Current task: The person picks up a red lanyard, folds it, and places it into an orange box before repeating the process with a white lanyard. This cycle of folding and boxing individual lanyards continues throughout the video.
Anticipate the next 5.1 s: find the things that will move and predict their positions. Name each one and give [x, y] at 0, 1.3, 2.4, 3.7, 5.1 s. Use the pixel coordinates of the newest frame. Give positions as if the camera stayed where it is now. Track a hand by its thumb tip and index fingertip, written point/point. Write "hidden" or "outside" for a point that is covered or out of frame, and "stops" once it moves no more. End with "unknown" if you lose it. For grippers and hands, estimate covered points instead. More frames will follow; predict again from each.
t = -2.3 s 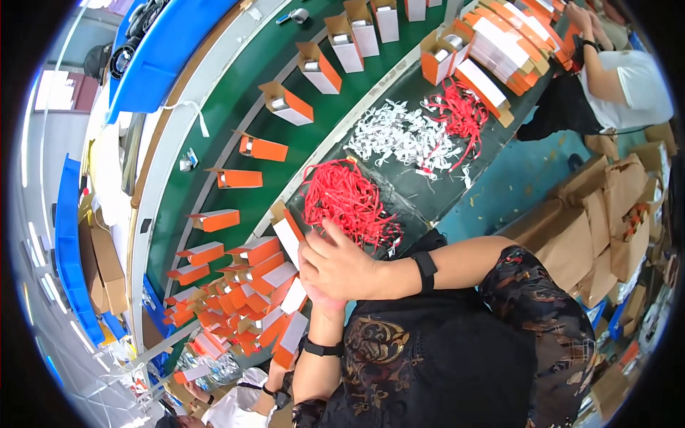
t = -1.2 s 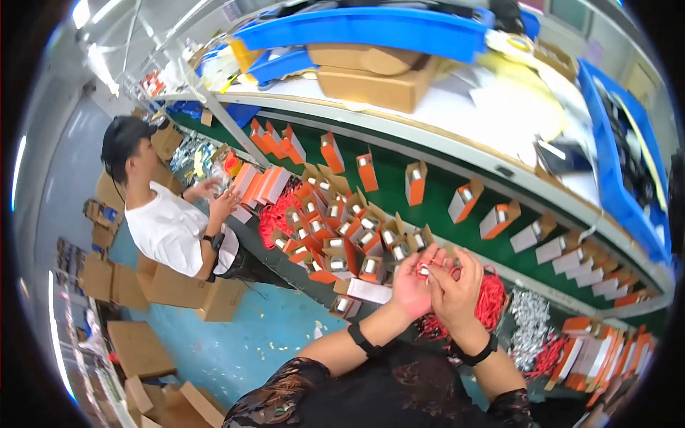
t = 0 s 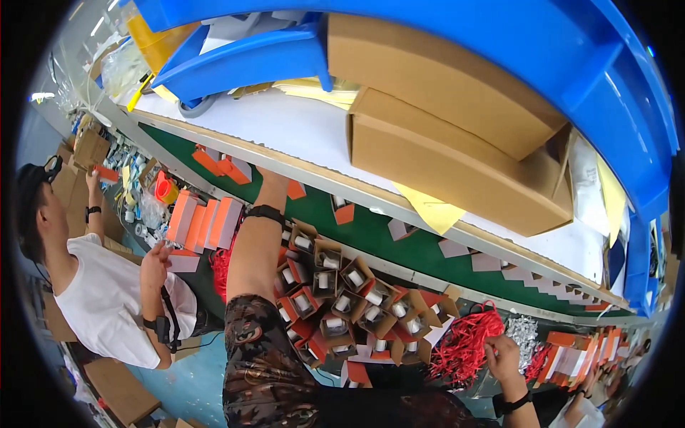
red lanyard: hidden hidden hidden [525, 370] [539, 376]
left hand: [252, 150]/[266, 140] [344, 372]/[320, 359] [378, 367]/[384, 357] [516, 370]/[521, 363] [529, 386]/[532, 369]
right hand: [487, 347]/[488, 344] [480, 386]/[481, 382] [486, 343]/[485, 343] [523, 385]/[525, 377] [555, 376]/[555, 372]

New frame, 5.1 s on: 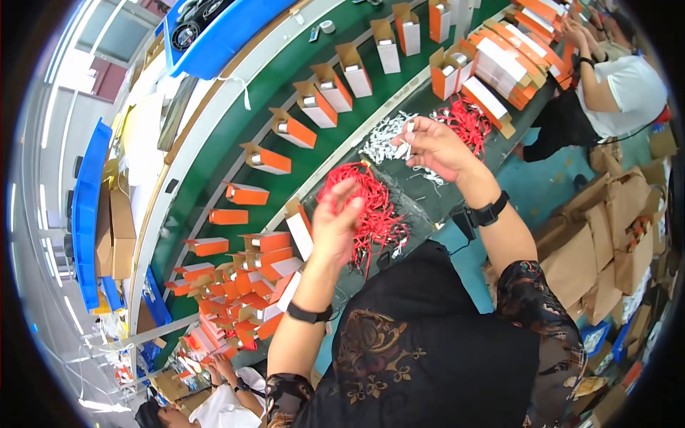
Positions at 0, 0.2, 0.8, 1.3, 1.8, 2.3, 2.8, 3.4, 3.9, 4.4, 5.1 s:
red lanyard: [369, 171] [383, 163] [402, 148] [449, 127] [434, 132] [284, 187] [267, 234] [250, 250] [242, 207] [244, 250] [222, 204]
red lanyard: hidden hidden hidden hidden hidden hidden hidden hidden [254, 254] [249, 263] [254, 273]
left hand: [358, 198]/[350, 180] [406, 181]/[395, 155] [414, 180]/[410, 169] [457, 157]/[440, 115] [402, 168]/[400, 159] [304, 187]/[303, 185] [271, 233]/[271, 231] [253, 250]/[254, 248] [265, 245]/[273, 227] [248, 254]/[256, 248] [256, 267]/[263, 267]
right hand: [407, 136]/[406, 133] [407, 140]/[404, 139] [435, 124]/[426, 124] outside outside [331, 212]/[296, 197] [286, 221]/[304, 216] [266, 247]/[281, 246] [201, 197]/[225, 218] [242, 254]/[241, 248] [224, 206]/[233, 203]

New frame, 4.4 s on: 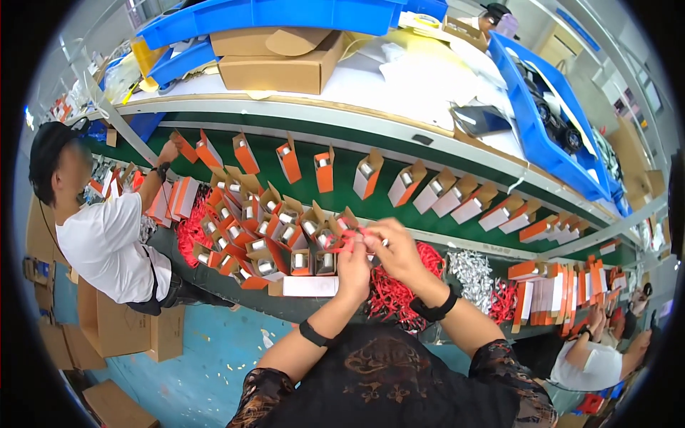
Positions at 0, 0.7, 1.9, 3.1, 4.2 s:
red lanyard: [364, 231] [371, 174] [355, 171] hidden hidden
red lanyard: [345, 240] [326, 246] [323, 264] [323, 269] [388, 297]
left hand: [355, 234]/[368, 239] [338, 245]/[342, 252] [337, 270]/[340, 273] [332, 273]/[336, 278] [392, 316]/[379, 307]
right hand: [370, 236]/[368, 228] [375, 180]/[379, 185] [366, 166]/[363, 164] [344, 182]/[347, 174] [398, 299]/[397, 296]

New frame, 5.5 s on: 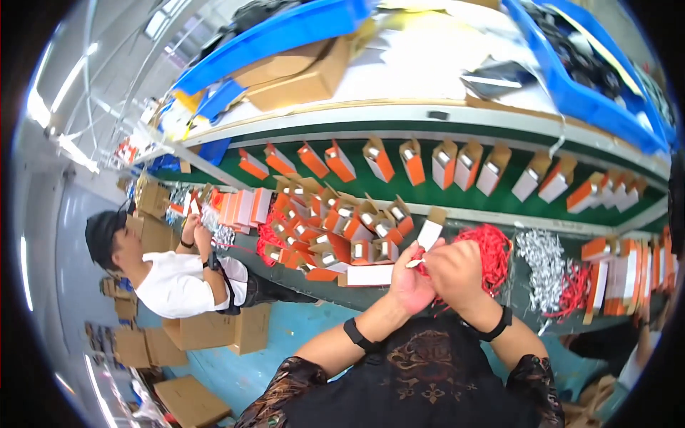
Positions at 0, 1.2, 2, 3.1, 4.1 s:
red lanyard: hidden hidden hidden [511, 244] [527, 314]
left hand: [416, 243]/[428, 248] [328, 148]/[330, 149] [319, 157]/[312, 154] [400, 314]/[408, 276] [506, 325]/[490, 331]
right hand: [433, 264]/[433, 259] [449, 270]/[452, 260] [473, 288]/[478, 285] [518, 235]/[518, 231] [556, 283]/[565, 274]

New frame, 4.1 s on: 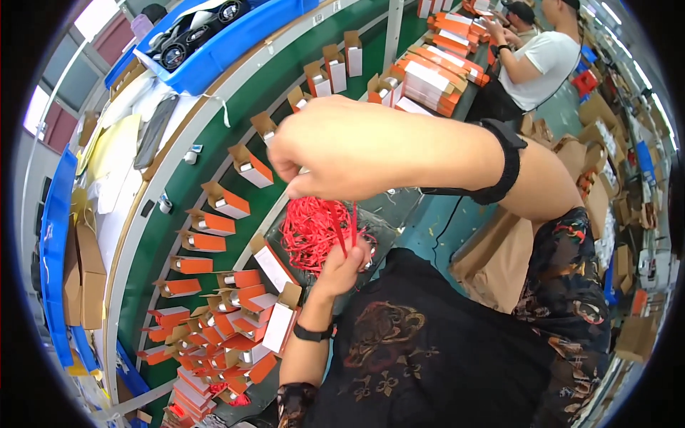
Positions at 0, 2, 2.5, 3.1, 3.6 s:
red lanyard: [345, 227] [288, 242] [288, 261] [242, 268] hidden
left hand: [355, 247]/[361, 262] [235, 259]/[252, 248] [253, 268]/[270, 255] [239, 270]/[247, 263] [165, 323]/[161, 320]
right hand: [304, 193]/[307, 175] [299, 220]/[297, 217] [291, 260]/[287, 257] [258, 262]/[247, 260] [332, 216]/[323, 208]

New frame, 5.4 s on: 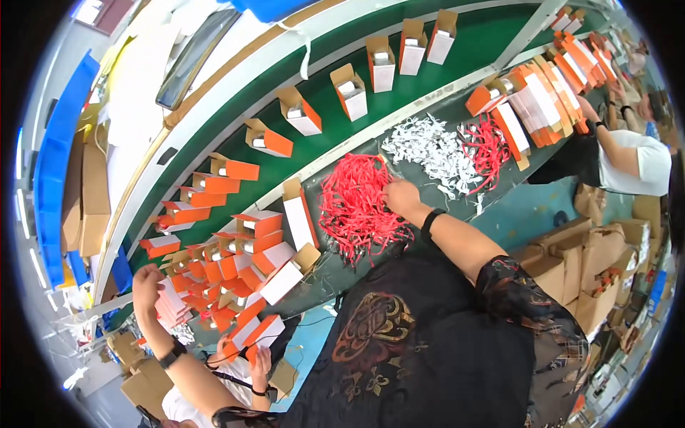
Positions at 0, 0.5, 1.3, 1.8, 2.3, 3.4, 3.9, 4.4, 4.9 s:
red lanyard: hidden [375, 212] [348, 240] [330, 256] [370, 230] [351, 229] [208, 174] [227, 171] hidden
left hand: [156, 268]/[159, 264] [309, 262]/[285, 225] [300, 350]/[289, 341] [280, 246]/[274, 265] [361, 209]/[383, 202] [332, 209]/[342, 200] [183, 180]/[191, 171] [182, 174]/[188, 163] [219, 160]/[218, 172]
right hand: [383, 196]/[389, 194] [370, 194]/[382, 201] [421, 195]/[396, 202] [365, 265]/[363, 273] [377, 244]/[386, 236] [361, 224]/[356, 211] [369, 214]/[365, 203] [398, 184]/[393, 175] [404, 221]/[400, 214]

